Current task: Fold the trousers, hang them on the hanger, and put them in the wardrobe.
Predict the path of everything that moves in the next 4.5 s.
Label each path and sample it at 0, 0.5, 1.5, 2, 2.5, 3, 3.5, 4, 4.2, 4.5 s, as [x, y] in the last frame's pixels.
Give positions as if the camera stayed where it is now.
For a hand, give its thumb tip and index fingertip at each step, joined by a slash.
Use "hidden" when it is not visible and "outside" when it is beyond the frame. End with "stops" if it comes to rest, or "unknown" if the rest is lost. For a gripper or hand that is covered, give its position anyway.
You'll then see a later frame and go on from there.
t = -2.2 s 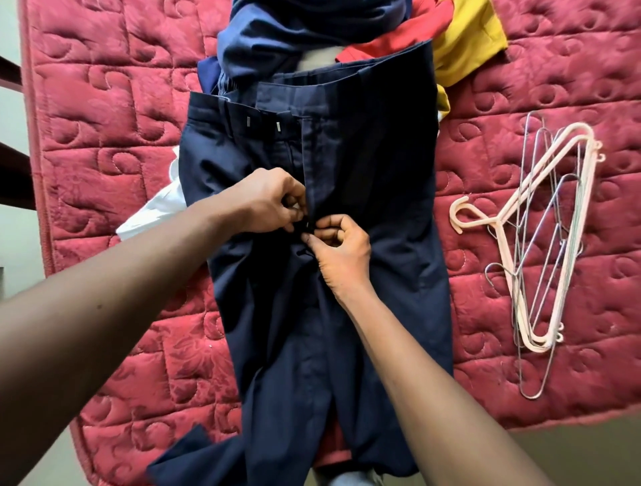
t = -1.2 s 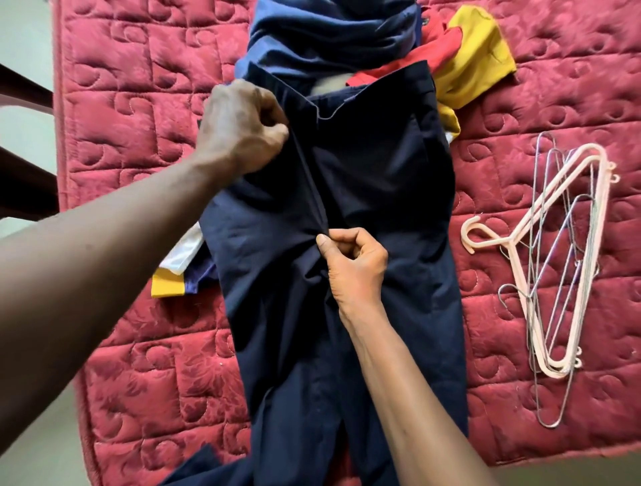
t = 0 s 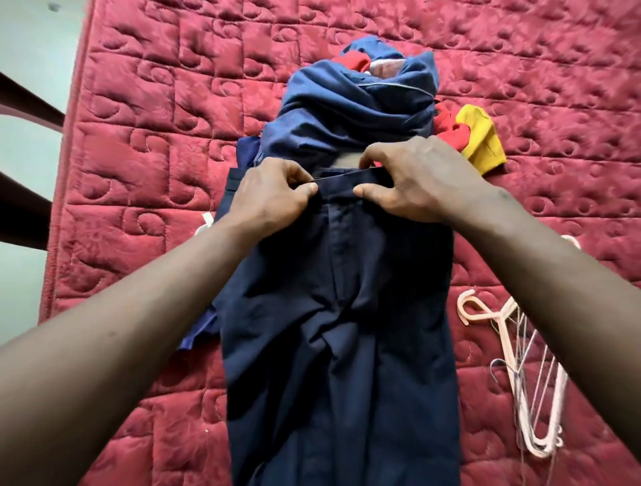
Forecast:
navy blue trousers: [339, 331] [339, 333] [387, 466] outside hidden hidden hidden hidden hidden hidden
left hand: [317, 187]/[314, 189] [255, 188]/[228, 179] [399, 268]/[383, 245] [448, 328]/[493, 267] unknown
right hand: [352, 189]/[362, 165] [407, 193]/[424, 180] [397, 248]/[397, 242] [561, 287]/[549, 257] unknown

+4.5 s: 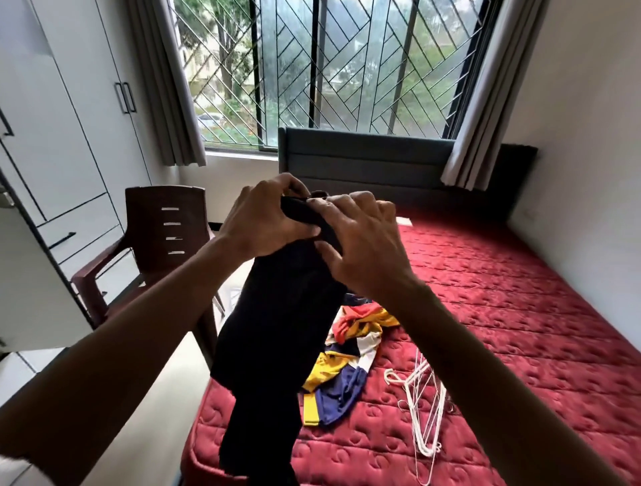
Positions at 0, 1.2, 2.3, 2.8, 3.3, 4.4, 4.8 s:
navy blue trousers: [275, 331] [293, 320] [281, 265] [294, 286] [327, 295] [364, 322] [289, 331]
left hand: [320, 229]/[309, 195] [240, 315]/[263, 330] [226, 225]/[225, 217] [232, 224]/[232, 215] [285, 259]/[284, 236] [319, 352]/[314, 357] [254, 343]/[252, 344]
right hand: [317, 244]/[317, 199] [299, 232]/[308, 210] [370, 195]/[387, 175] [387, 205]/[400, 187] [421, 205]/[434, 185] [360, 239]/[365, 240] [269, 266]/[271, 266]

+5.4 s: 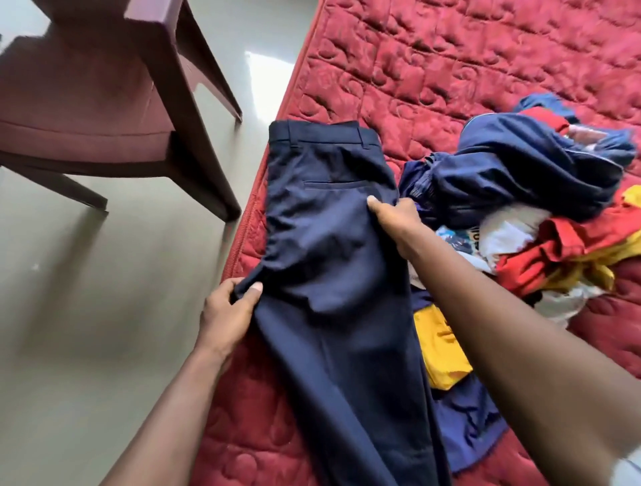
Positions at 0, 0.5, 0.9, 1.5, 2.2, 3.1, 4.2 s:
navy blue trousers: [340, 306] [337, 264] [344, 310] [384, 421] [387, 434] [379, 428] [380, 429]
left hand: [258, 285]/[257, 281] [252, 211]/[234, 208] [338, 409]/[325, 413] outside outside outside outside
right hand: [364, 194]/[380, 206] [372, 125]/[389, 123] [408, 420]/[419, 412] outside outside outside outside

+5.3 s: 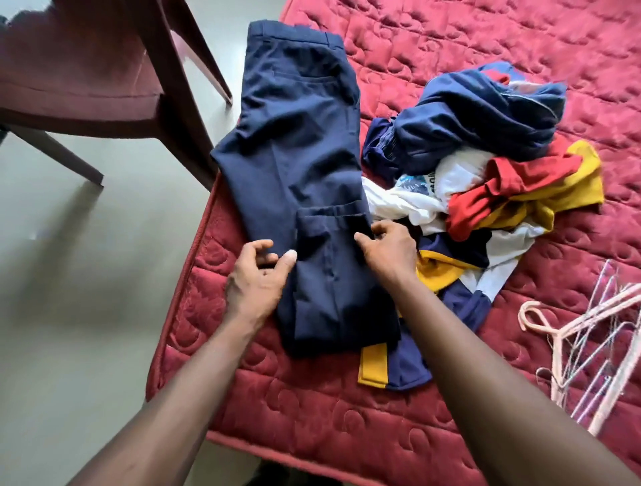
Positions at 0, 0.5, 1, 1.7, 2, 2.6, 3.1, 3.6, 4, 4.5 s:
navy blue trousers: [301, 200] [303, 188] [304, 182] [301, 178] [299, 175] [301, 173] [300, 170] [300, 167] [296, 151] [297, 137]
left hand: [295, 254]/[273, 247] [304, 212]/[292, 221] [313, 194]/[312, 207] [289, 139]/[279, 165] [272, 139]/[262, 129] [270, 134]/[263, 133] [286, 107]/[287, 95] [298, 87]/[285, 95] [280, 71]/[272, 76] [273, 212]/[245, 201]
right hand: [355, 235]/[365, 233] [367, 212]/[378, 208] [367, 185]/[372, 187] [331, 156]/[331, 160] [327, 159]/[334, 164] [364, 269]/[366, 276] [370, 245]/[378, 256] [360, 197]/[364, 194] [350, 192]/[359, 201] [339, 209]/[354, 203]

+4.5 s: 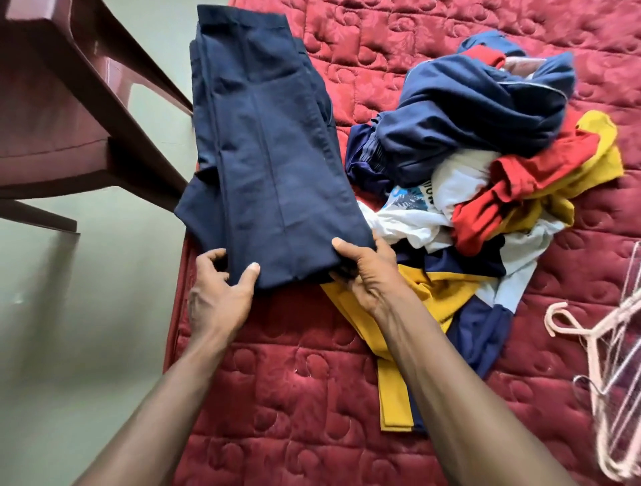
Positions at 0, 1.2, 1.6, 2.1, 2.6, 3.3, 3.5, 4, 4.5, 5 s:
navy blue trousers: [270, 160] [361, 253] [359, 251] [359, 251] [353, 249] [362, 256] [357, 248] [361, 252] [356, 247] [357, 248]
thin wire hanger: [621, 401] outside outside [631, 458] [538, 410] [518, 393] [514, 386] [524, 374] [516, 360] [513, 364]
left hand: [256, 263]/[222, 253] [479, 364]/[467, 306] [628, 439]/[583, 372] [498, 376]/[518, 390] [443, 352]/[458, 364] [437, 354]/[448, 356] [435, 351]/[445, 354] [444, 337]/[437, 334] [435, 334]/[447, 306] [450, 336]/[430, 334]
right hand: [330, 245]/[347, 231] [625, 394]/[617, 394] outside [549, 353]/[497, 346] [486, 355]/[480, 350] [473, 351]/[543, 332] [475, 342]/[499, 339] [480, 342]/[480, 325] [463, 334]/[483, 336] [502, 332]/[471, 331]

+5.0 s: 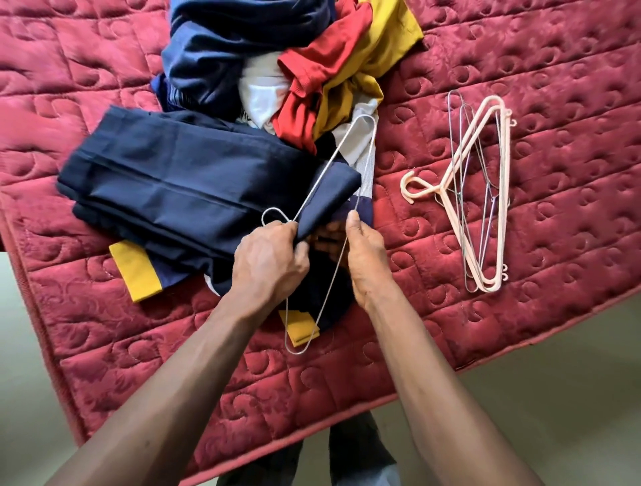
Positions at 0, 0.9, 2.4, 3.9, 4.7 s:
navy blue trousers: [210, 200] [253, 221] hidden hidden hidden
thin wire hanger: [322, 233] [203, 204] hidden hidden hidden
left hand: [304, 238]/[291, 245] [173, 209]/[169, 190] unknown
right hand: [349, 215]/[325, 226] [354, 236]/[357, 233] unknown

